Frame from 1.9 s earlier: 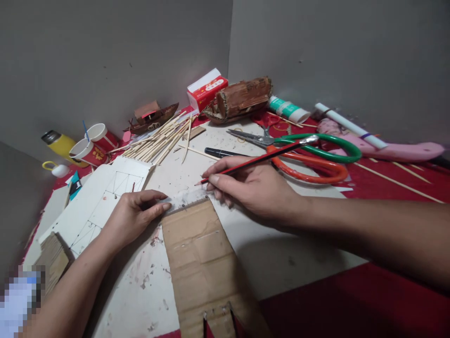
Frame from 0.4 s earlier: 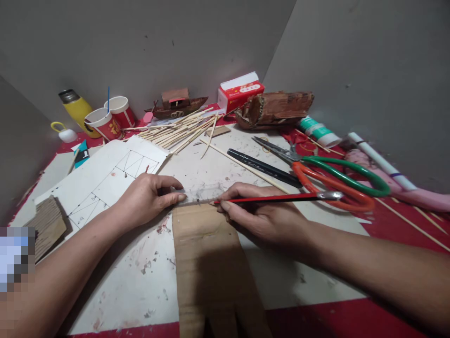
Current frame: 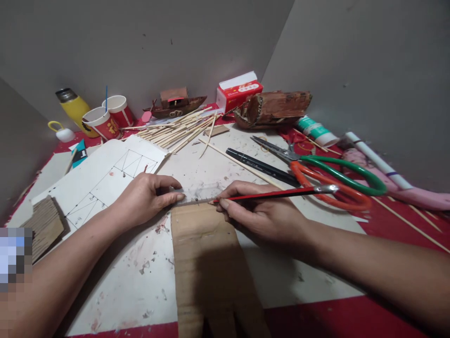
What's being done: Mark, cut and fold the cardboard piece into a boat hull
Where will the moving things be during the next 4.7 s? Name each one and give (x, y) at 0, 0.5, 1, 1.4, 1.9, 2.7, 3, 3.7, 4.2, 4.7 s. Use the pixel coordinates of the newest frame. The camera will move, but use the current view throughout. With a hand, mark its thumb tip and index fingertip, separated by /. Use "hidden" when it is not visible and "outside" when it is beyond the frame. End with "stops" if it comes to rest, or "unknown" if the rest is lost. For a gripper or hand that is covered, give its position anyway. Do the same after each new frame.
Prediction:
clear plastic ruler: (195, 195) (195, 195) (195, 195) (195, 194) (196, 194) (174, 193) (174, 194) (169, 200) (166, 202) (167, 203)
red and black pencil: (273, 194) (273, 193) (272, 192) (273, 191) (284, 188) (319, 182) (312, 182) (304, 184) (295, 188) (289, 190)
left hand: (185, 196)/(182, 196) (185, 196)/(182, 196) (186, 196)/(182, 196) (186, 196)/(182, 196) (184, 195)/(181, 195) (158, 196)/(152, 199) (160, 198)/(154, 202) (155, 200)/(145, 204) (154, 202)/(141, 208) (154, 204)/(137, 209)
right hand: (222, 202)/(219, 210) (222, 202)/(221, 211) (222, 202)/(220, 209) (221, 203)/(221, 210) (223, 198)/(225, 201) (238, 178)/(230, 179) (232, 182)/(226, 183) (226, 187)/(221, 188) (225, 191)/(221, 193) (222, 194)/(219, 196)

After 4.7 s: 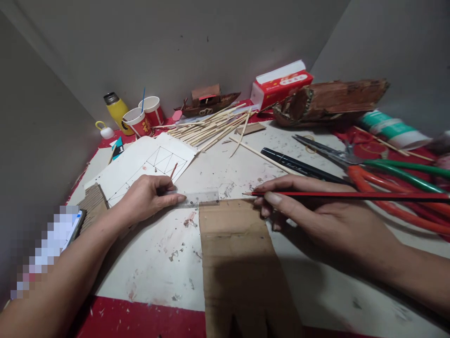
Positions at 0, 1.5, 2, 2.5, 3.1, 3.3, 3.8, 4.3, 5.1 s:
clear plastic ruler: (195, 197) (193, 197) (194, 197) (193, 198) (194, 198) (194, 197) (194, 197) (194, 197) (221, 203)
red and black pencil: (352, 195) (295, 206) (290, 209) (288, 208) (289, 206) (289, 206) (290, 207) (307, 201) hidden
left hand: (184, 197)/(167, 200) (183, 198)/(163, 201) (183, 199)/(163, 201) (183, 199)/(162, 201) (183, 199)/(163, 202) (184, 200)/(162, 202) (184, 199)/(164, 202) (183, 198)/(164, 202) (193, 208)/(191, 204)
right hand: (260, 192)/(254, 195) (231, 205)/(229, 211) (230, 206)/(226, 211) (230, 207)/(228, 214) (231, 208)/(229, 215) (230, 207)/(229, 214) (231, 208)/(230, 215) (233, 197)/(231, 203) (341, 198)/(295, 198)

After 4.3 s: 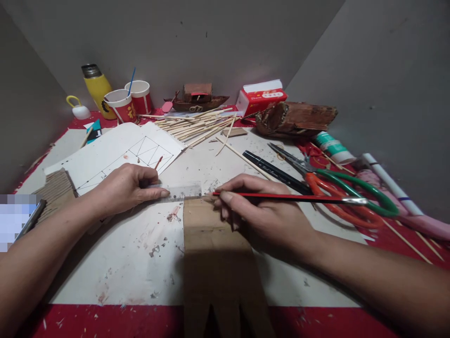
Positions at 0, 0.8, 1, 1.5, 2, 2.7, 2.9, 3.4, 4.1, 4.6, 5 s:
clear plastic ruler: (179, 192) (208, 198) (209, 193) (205, 182) (221, 212) stops
red and black pencil: (285, 197) outside (440, 211) (381, 207) (388, 208) (362, 204) (362, 205) (369, 210) (379, 223) (388, 234) (381, 233)
left hand: (168, 192)/(147, 195) (181, 201)/(178, 197) (185, 198)/(180, 200) (192, 190)/(186, 190) (205, 207)/(205, 209) (204, 209)/(204, 209) (203, 209)/(204, 208) (207, 210)/(203, 208) stops
right hand: (220, 192)/(217, 198) (314, 194)/(273, 196) (318, 188)/(277, 194) (282, 192)/(275, 189) (285, 188)/(276, 187) (273, 191)/(269, 189) (272, 191)/(268, 188) (279, 192)/(269, 191) (277, 195)/(267, 196) (280, 201)/(272, 199) (277, 200)/(268, 198)

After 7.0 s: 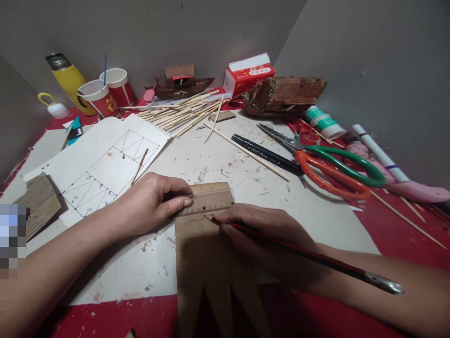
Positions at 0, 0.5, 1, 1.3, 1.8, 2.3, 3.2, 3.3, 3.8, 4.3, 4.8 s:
red and black pencil: (301, 252) (303, 247) (299, 245) (300, 244) (304, 238) (376, 234) (388, 179) (388, 180) (376, 186) (347, 205) (361, 226)
right hand: (227, 226)/(213, 225) (228, 227)/(215, 227) (227, 225)/(214, 223) (228, 225)/(214, 224) (228, 223)/(215, 223) (258, 201)/(249, 190) (276, 178)/(280, 181) (274, 179)/(280, 181) (272, 184)/(273, 184) (259, 209)/(254, 214) (255, 215)/(250, 219)

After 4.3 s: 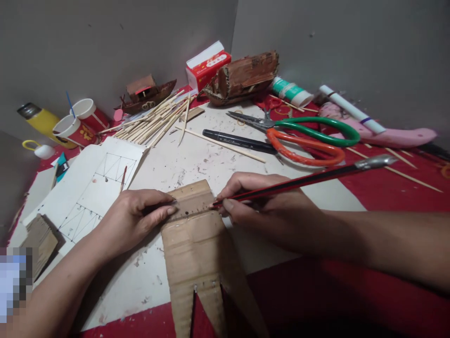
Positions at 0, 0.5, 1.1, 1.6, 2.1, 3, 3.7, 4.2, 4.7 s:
red and black pencil: (299, 183) (307, 204) (327, 185) (343, 182) (330, 192) (294, 226) (288, 224) stops
right hand: (227, 205)/(224, 211) (223, 212)/(218, 217) (232, 195)/(236, 202) (234, 194)/(235, 200) (231, 206)/(230, 213) (219, 221)/(213, 228) stops

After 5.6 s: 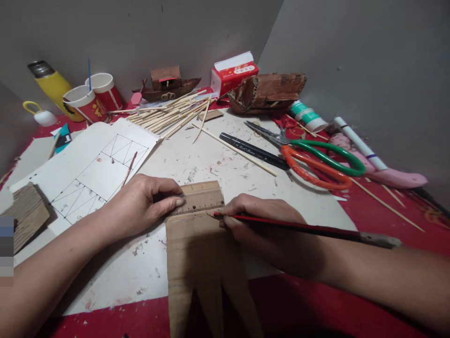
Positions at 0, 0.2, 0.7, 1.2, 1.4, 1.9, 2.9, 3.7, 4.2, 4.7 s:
clear plastic ruler: (195, 201) (195, 201) (195, 201) (195, 201) (191, 196) (169, 207) (168, 210) stops
red and black pencil: (302, 227) (302, 226) (301, 225) (315, 220) (343, 223) (362, 223) (305, 220) (291, 220) (291, 222) (317, 235)
left hand: (185, 200)/(183, 206) (184, 200)/(183, 207) (184, 199)/(183, 207) (184, 200)/(182, 206) (178, 194)/(176, 200) (152, 204)/(149, 210) (153, 211)/(149, 212) (154, 211)/(143, 211) (151, 212)/(142, 212) (151, 212)/(140, 214)
right hand: (229, 219)/(221, 224) (229, 219)/(221, 225) (228, 218)/(222, 224) (231, 218)/(225, 222) (246, 214)/(239, 213) (253, 211)/(243, 209) (242, 218)/(231, 212) (235, 219)/(224, 215) (236, 219)/(225, 215) (237, 226)/(230, 232)

